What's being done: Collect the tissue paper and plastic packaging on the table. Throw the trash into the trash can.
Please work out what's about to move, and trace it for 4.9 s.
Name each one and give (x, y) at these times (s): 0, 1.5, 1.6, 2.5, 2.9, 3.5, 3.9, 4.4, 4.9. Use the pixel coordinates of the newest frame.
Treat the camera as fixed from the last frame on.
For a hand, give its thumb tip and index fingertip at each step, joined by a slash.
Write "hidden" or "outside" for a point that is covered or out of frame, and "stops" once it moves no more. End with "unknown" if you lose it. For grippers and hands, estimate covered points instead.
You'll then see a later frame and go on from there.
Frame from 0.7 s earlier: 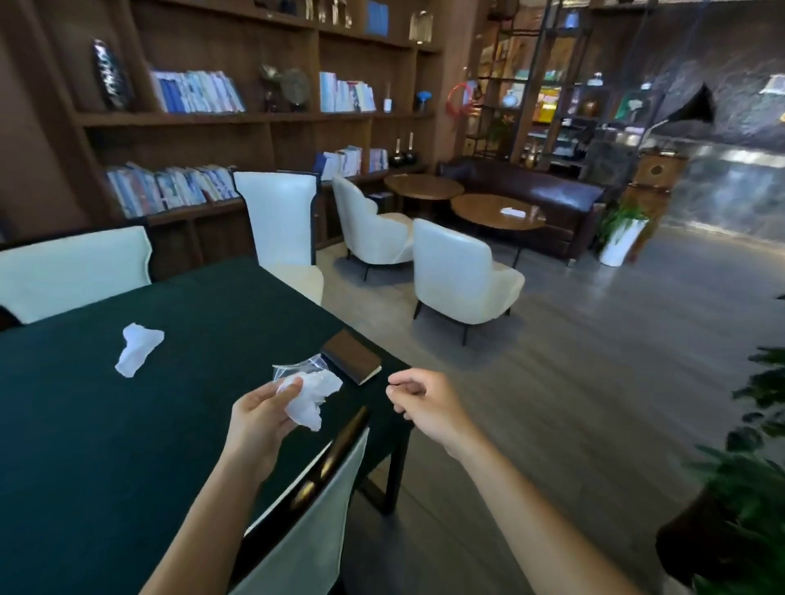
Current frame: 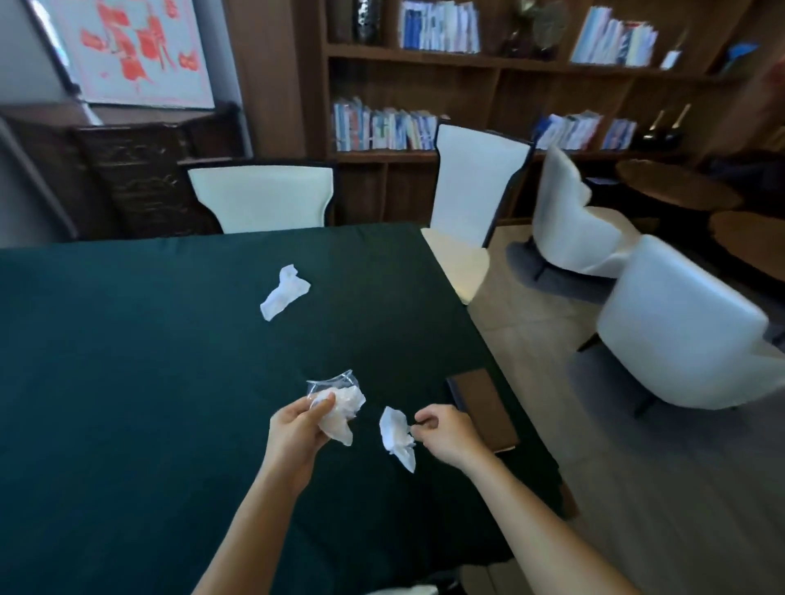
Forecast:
white tissue and clear plastic wrapper bunch: (337, 405) (318, 305) (303, 306) (211, 341) (81, 402) hidden hidden hidden hidden
small crumpled white tissue: (397, 438) (328, 307) (313, 304) hidden hidden hidden hidden hidden hidden
long crumpled white tissue: (285, 292) (285, 292) (285, 292) (232, 317) (117, 375) hidden hidden hidden hidden
left hand: (333, 400)/(346, 404) (323, 301)/(331, 305) (304, 304)/(313, 304) (210, 337)/(216, 339) (108, 394)/(111, 399) unknown
right hand: (413, 431)/(411, 426) (325, 299)/(327, 307) (313, 290)/(311, 299) (248, 305)/(243, 305) (122, 364)/(115, 356) unknown

